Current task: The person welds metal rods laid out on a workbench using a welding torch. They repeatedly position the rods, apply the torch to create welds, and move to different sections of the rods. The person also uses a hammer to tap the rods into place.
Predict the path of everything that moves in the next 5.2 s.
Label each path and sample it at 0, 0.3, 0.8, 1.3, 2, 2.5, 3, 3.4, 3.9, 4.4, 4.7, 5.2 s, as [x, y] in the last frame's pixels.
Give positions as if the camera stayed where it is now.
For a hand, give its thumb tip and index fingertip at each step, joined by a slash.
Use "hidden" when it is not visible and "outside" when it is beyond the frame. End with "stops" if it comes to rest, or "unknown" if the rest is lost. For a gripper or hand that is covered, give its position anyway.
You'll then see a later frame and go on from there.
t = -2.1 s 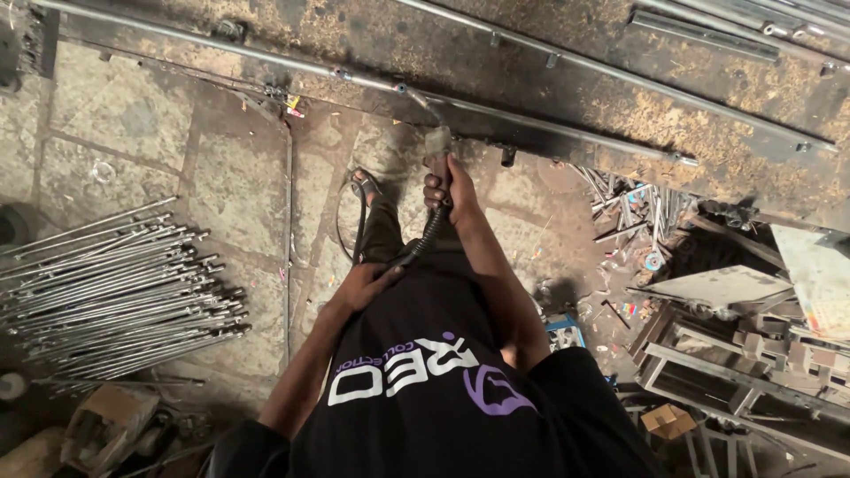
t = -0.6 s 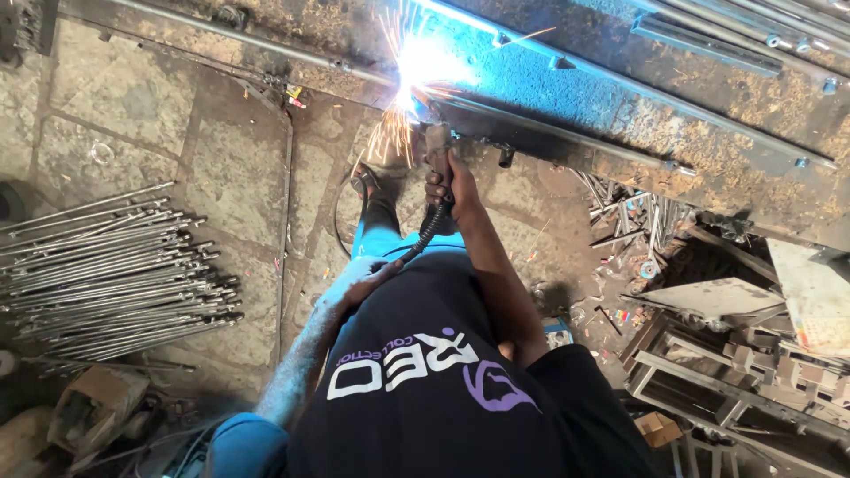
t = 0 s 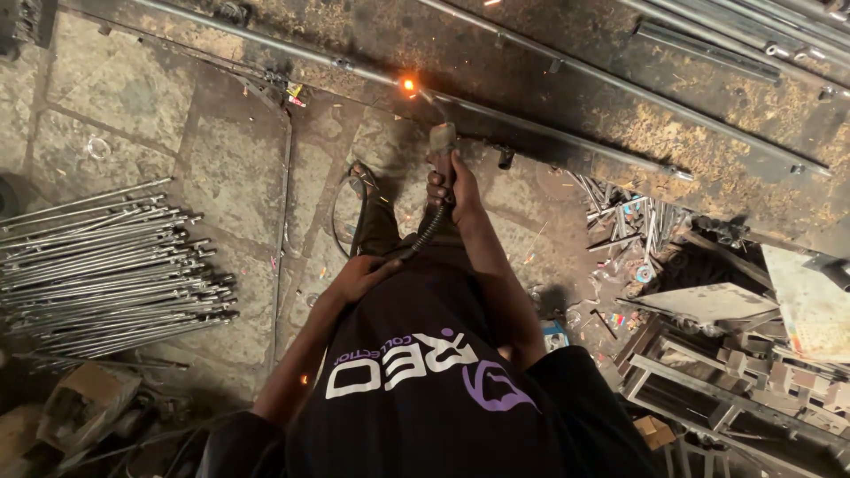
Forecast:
welding torch with black cable: [442, 149] [439, 148] [440, 147] [441, 148] [441, 148] [481, 146] [635, 224] [545, 262] [476, 214] [475, 188] [480, 181] [485, 183]
left hand: [396, 266]/[382, 277] [398, 264]/[381, 279] [397, 264]/[388, 277] [396, 267]/[384, 276] [398, 263]/[389, 276] [409, 257]/[397, 266] [488, 252]/[473, 249] [461, 255]/[460, 253] [471, 235]/[466, 228] [474, 205]/[467, 205] [481, 193]/[463, 194] [486, 194]/[468, 191]
right hand: [458, 149]/[428, 158] [456, 147]/[428, 159] [456, 148]/[430, 160] [458, 149]/[428, 157] [456, 148]/[431, 159] [491, 156]/[463, 152] [638, 247]/[627, 232] [525, 281]/[522, 280] [453, 241]/[482, 235] [448, 213]/[482, 206] [461, 198]/[481, 199] [474, 198]/[482, 205]

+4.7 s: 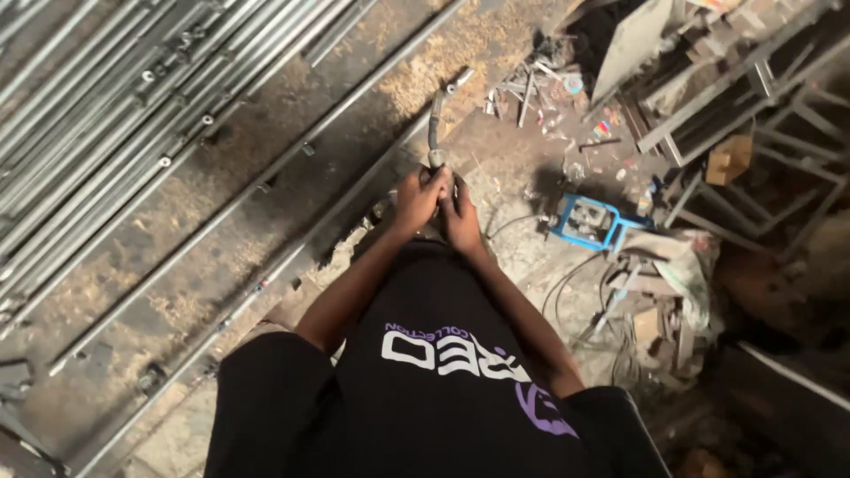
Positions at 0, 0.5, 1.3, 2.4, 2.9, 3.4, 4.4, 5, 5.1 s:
welding torch with black cable: [437, 162] [444, 155] [446, 158] [448, 155] [453, 151] [454, 150] [610, 46] [533, 71] [534, 68]
left hand: [446, 170]/[438, 184] [454, 162]/[442, 174] [453, 160]/[442, 170] [457, 158]/[445, 162] [461, 157]/[446, 163] [461, 155]/[448, 164] [551, 188]/[538, 191] [580, 176]/[569, 194] [580, 177]/[569, 196]
right hand: [441, 189]/[454, 169] [449, 175]/[462, 168] [448, 179]/[459, 171] [453, 177]/[457, 175] [456, 176]/[463, 168] [456, 175]/[460, 168] [625, 51]/[604, 65] [544, 60]/[535, 84] [543, 59]/[528, 83]

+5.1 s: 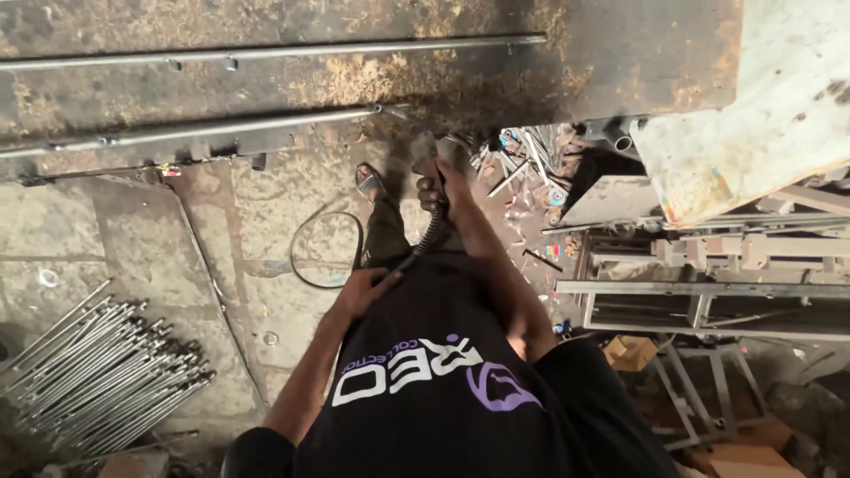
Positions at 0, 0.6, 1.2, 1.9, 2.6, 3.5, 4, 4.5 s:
welding torch with black cable: [428, 159] [427, 157] [433, 158] [434, 161] [436, 159] [467, 154] [514, 221] [368, 214]
left hand: [397, 277]/[388, 286] [404, 277]/[394, 289] [408, 278]/[397, 290] [413, 281]/[407, 288] [412, 279]/[408, 288] [415, 275]/[408, 274] [405, 279]/[399, 273] [287, 303]/[295, 298]
right hand: [439, 156]/[417, 169] [440, 154]/[419, 169] [445, 155]/[425, 169] [446, 155]/[426, 171] [447, 157]/[429, 172] [478, 156]/[450, 161] [528, 218]/[504, 214] [365, 213]/[357, 224]

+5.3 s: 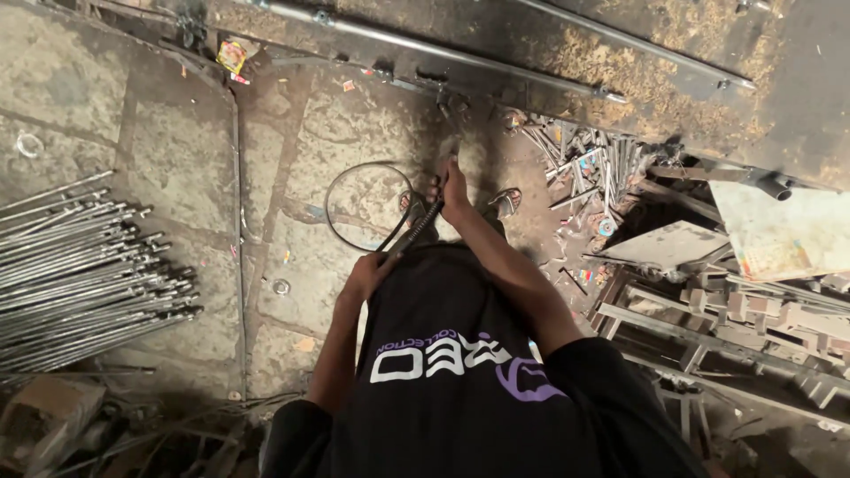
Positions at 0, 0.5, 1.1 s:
welding torch with black cable: [445, 162] [434, 145] [445, 175]
left hand: [398, 257]/[386, 270] [407, 230]/[394, 229] [426, 190]/[396, 188]
right hand: [454, 159]/[441, 172] [423, 145]/[424, 155] [499, 102]/[509, 86]

